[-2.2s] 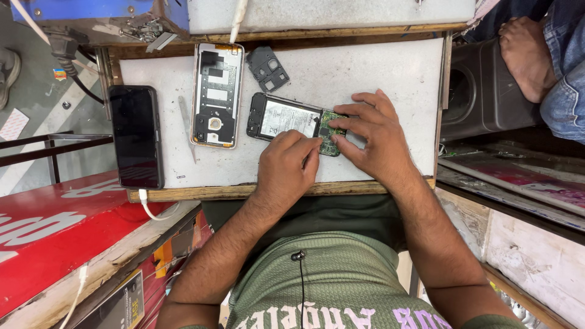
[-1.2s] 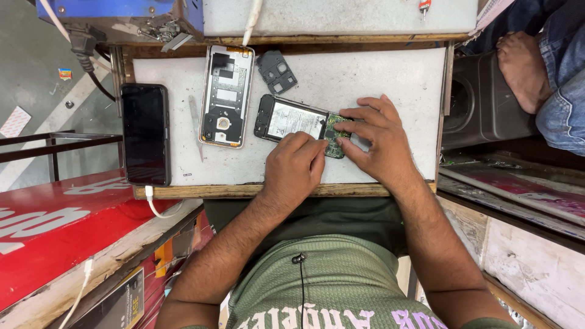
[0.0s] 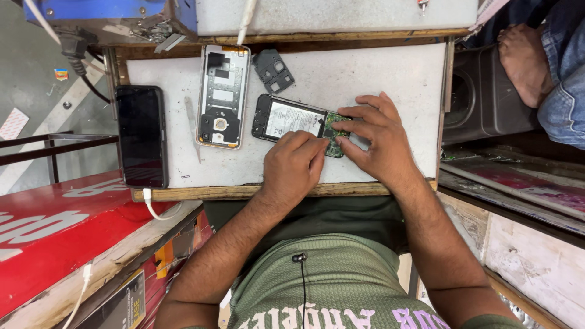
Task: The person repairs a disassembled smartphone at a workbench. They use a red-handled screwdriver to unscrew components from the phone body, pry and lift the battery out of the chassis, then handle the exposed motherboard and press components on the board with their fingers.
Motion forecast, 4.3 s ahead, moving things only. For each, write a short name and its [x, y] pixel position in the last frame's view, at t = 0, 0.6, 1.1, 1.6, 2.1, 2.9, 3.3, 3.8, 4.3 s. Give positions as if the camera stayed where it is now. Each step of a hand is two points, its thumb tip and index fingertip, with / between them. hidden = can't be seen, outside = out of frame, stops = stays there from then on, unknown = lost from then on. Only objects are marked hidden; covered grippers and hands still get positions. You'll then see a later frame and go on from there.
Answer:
left hand: [321, 149]/[324, 142] [321, 150]/[322, 142] [323, 147]/[324, 140] [320, 147]/[325, 137] [321, 146]/[328, 136] [321, 145]/[328, 135] [321, 145]/[327, 136] [322, 146]/[328, 137] [297, 129]/[306, 120]
right hand: [338, 143]/[336, 129] [338, 143]/[336, 128] [338, 142]/[335, 128] [338, 141]/[336, 127] [338, 141]/[335, 127] [337, 142]/[335, 127] [336, 142]/[334, 127] [337, 141]/[336, 127] [335, 159]/[334, 125]

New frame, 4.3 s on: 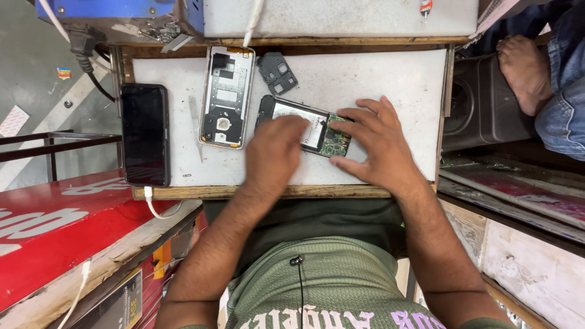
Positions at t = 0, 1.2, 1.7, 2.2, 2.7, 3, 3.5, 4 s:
opened smartphone chassis with battery and green motherboard: [304, 126] [356, 128] stops
left hand: [298, 132]/[307, 123] [289, 153]/[292, 148] [310, 127]/[309, 121] stops
right hand: [336, 163]/[335, 129] [329, 105]/[314, 93] [327, 119]/[328, 110] stops

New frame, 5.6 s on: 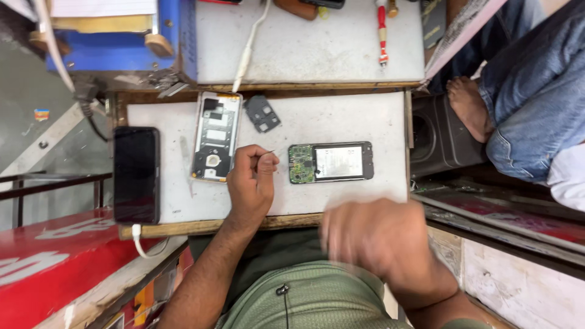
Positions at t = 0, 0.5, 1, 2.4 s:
opened smartphone chassis with battery and green motherboard: [331, 163] [331, 163] [331, 163] [315, 162]
left hand: [270, 155]/[266, 153] [284, 159]/[280, 153] [284, 161]/[284, 155] [286, 172]/[287, 162]
right hand: [362, 229]/[351, 233] outside unknown

